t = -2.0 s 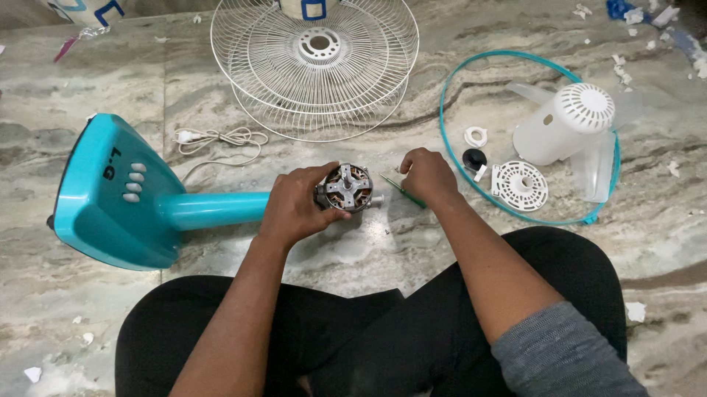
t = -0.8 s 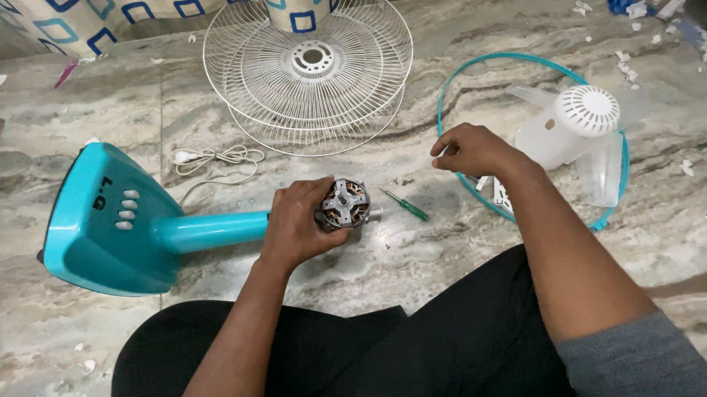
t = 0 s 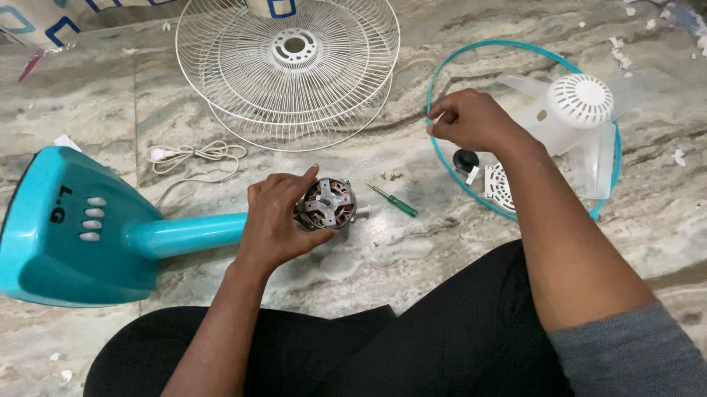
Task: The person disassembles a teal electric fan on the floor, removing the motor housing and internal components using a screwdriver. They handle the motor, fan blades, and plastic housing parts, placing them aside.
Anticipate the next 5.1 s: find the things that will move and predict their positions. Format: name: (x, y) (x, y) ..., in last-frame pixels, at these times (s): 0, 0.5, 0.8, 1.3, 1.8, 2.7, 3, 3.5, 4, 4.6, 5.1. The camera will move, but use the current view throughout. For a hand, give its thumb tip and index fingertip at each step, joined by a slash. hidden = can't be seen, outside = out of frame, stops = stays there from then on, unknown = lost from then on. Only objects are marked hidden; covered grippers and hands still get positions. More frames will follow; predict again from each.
teal fan stand with motor: (152, 239) (149, 238) (152, 237) (151, 241) (147, 242) (146, 243) (142, 249) (109, 262) (88, 275) stops
white plastic motor housing: (563, 115) (563, 115) (563, 115) (541, 53) (352, 135) (350, 152) (351, 145) (349, 157) (329, 159) (335, 160) (326, 169)
left hand: (329, 240)/(316, 169) (331, 240)/(315, 168) (332, 236)/(317, 169) (334, 237)/(319, 178) (338, 237)/(314, 175) (339, 237)/(317, 184) (338, 248)/(317, 183) (312, 224)/(275, 162) (299, 226)/(246, 161) stops
right hand: (432, 132)/(434, 117) (532, 101)/(569, 78) (519, 120)/(583, 80) (505, 59)/(592, 11) (424, 95)/(400, 100) (380, 207)/(392, 118) (381, 199)/(389, 119) (406, 207)/(387, 117) (396, 211)/(375, 120) (399, 206)/(377, 120) (380, 213)/(354, 127)

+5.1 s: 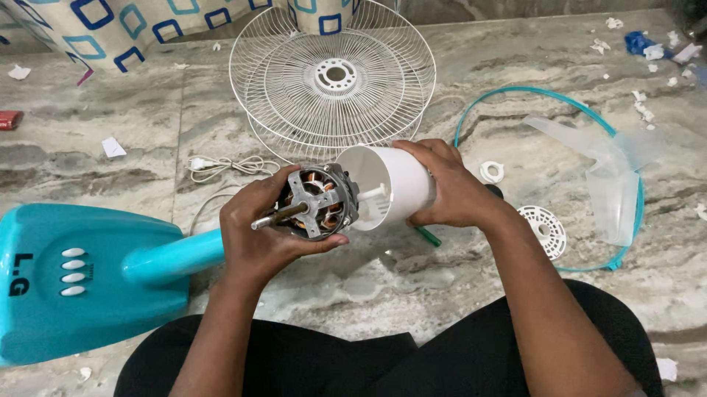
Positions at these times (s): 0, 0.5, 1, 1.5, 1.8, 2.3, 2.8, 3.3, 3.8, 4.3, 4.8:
white plastic motor housing: (387, 185) (387, 187) (380, 186) (374, 183) (375, 184) (375, 183) (375, 182) (372, 185) (367, 184) (359, 187) (351, 192)
left hand: (342, 234)/(297, 167) (346, 236)/(299, 168) (348, 230)/(296, 164) (343, 233)/(292, 163) (344, 234)/(295, 163) (346, 233)/(293, 164) (348, 233)/(298, 165) (350, 234)/(305, 168) (350, 238)/(308, 164) (340, 245)/(308, 168) (327, 241)/(297, 166)
right hand: (412, 229)/(394, 146) (417, 223)/(402, 146) (400, 228)/(387, 147) (391, 226)/(389, 144) (393, 227)/(388, 143) (387, 225)/(390, 140) (390, 226)/(391, 143) (390, 228)/(388, 148) (380, 228)/(383, 146) (375, 233)/(379, 148) (370, 238)/(373, 153)

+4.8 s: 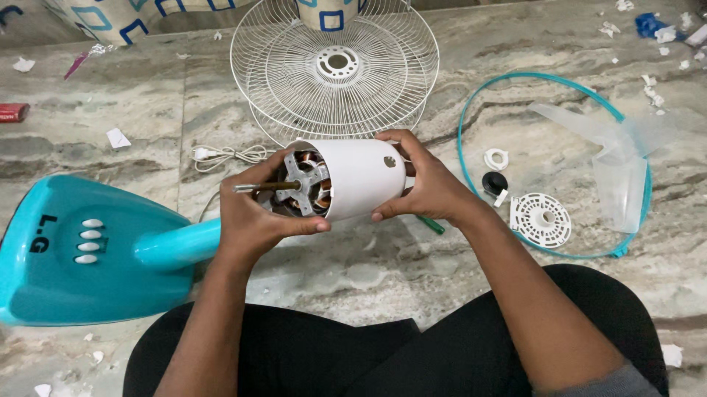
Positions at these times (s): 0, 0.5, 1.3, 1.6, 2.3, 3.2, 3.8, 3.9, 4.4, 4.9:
teal fan stand with motor: (166, 249) (164, 255) (171, 255) (170, 251) (163, 244) (171, 252) (176, 267) (173, 260) (171, 263) (160, 263)
white plastic motor housing: (356, 176) (368, 189) (368, 202) (366, 205) (353, 211) (359, 210) (357, 212) (355, 206) stops
left hand: (331, 224)/(301, 150) (352, 240)/(324, 159) (328, 246)/(331, 181) (289, 235)/(301, 178) (295, 223)/(292, 188) (304, 228)/(296, 204) (304, 238)/(297, 212) (302, 239)/(295, 214) (327, 210)/(315, 189) (360, 215)/(350, 205)
right hand: (375, 223)/(377, 138) (365, 237)/(363, 155) (367, 243)/(367, 175) (369, 245)/(367, 178) (364, 247)/(364, 176) (370, 244)/(352, 170) (370, 242)/(354, 168) (370, 242)/(355, 167) (362, 249)/(357, 172) (364, 252)/(356, 177)

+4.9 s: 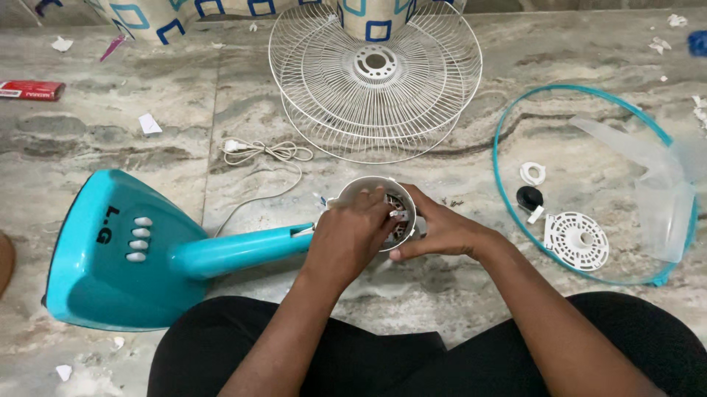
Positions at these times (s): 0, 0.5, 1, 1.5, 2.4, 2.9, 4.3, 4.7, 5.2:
teal fan stand with motor: (199, 258) (193, 257) (188, 251) (181, 250) (174, 267) (168, 269) (197, 260) (197, 262) (177, 263)
white plastic motor housing: (387, 210) (399, 225) (400, 222) (403, 219) (379, 207) (372, 205) (365, 201) (359, 203) (345, 205)
left hand: (394, 222)/(384, 211) (378, 227)/(383, 217) (372, 227)/(382, 214) (371, 216)/(380, 203) (362, 200)/(363, 197) (338, 188)/(340, 185) (327, 188)/(313, 185) (307, 194)/(318, 187) (264, 188)/(285, 171)
right hand: (395, 259)/(388, 183) (407, 255)/(389, 181) (412, 254)/(391, 183) (408, 252)/(392, 181) (383, 257)/(378, 181) (378, 248)/(383, 196) (386, 230)/(402, 176) (385, 231)/(400, 179) (377, 230)/(393, 178)

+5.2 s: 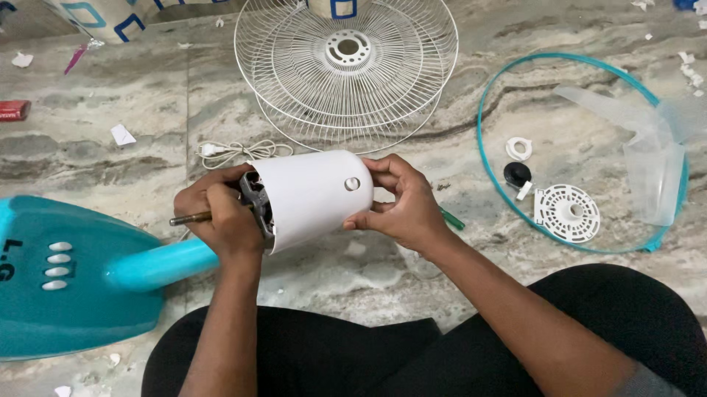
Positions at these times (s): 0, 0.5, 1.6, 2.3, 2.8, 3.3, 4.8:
teal fan stand with motor: (137, 271) (138, 271) (147, 252) (157, 244) (161, 256) (157, 253) (164, 260)
white plastic motor housing: (313, 197) (311, 196) (324, 208) (356, 229) (356, 232) (351, 229) (342, 234)
left hand: (223, 187)/(247, 167) (226, 193)/(245, 174) (254, 191)/(276, 175) (340, 201)/(341, 185) (369, 262)/(350, 190) (319, 272)/(310, 181) (319, 265)/(319, 211)
right hand: (347, 220)/(360, 165) (348, 221)/(360, 164) (351, 247)/(351, 162) (379, 256)/(368, 207) (380, 239)/(354, 176) (352, 263)/(330, 206) (342, 264)/(340, 225)

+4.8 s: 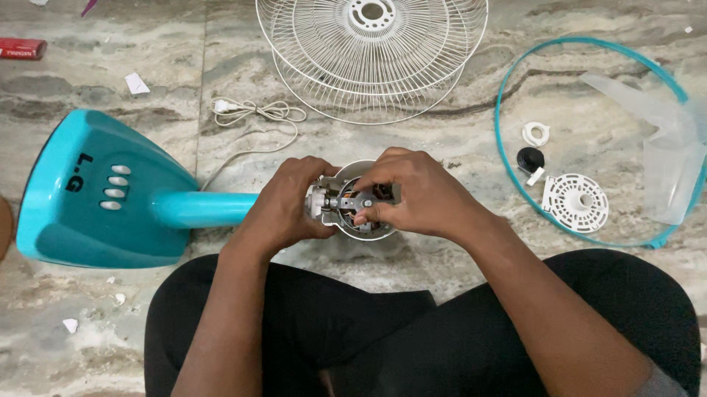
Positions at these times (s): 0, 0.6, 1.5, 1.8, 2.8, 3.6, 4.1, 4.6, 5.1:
white plastic motor housing: (359, 200) (365, 193) (371, 196) stops
left hand: (333, 229)/(337, 175) (339, 228)/(341, 175) (345, 226)/(349, 166) (344, 227)/(348, 165) (342, 243)/(344, 171) (333, 236)/(337, 179) (338, 238)/(343, 171) (331, 245)/(336, 147) (327, 240)/(327, 165)
right hand: (359, 228)/(359, 190) (370, 213)/(365, 195) (368, 198)/(363, 190) (371, 199)/(364, 189) (391, 181)/(390, 163) (384, 202)/(378, 190) (373, 206)/(370, 187) (370, 210)/(365, 189) (384, 195)/(377, 178)

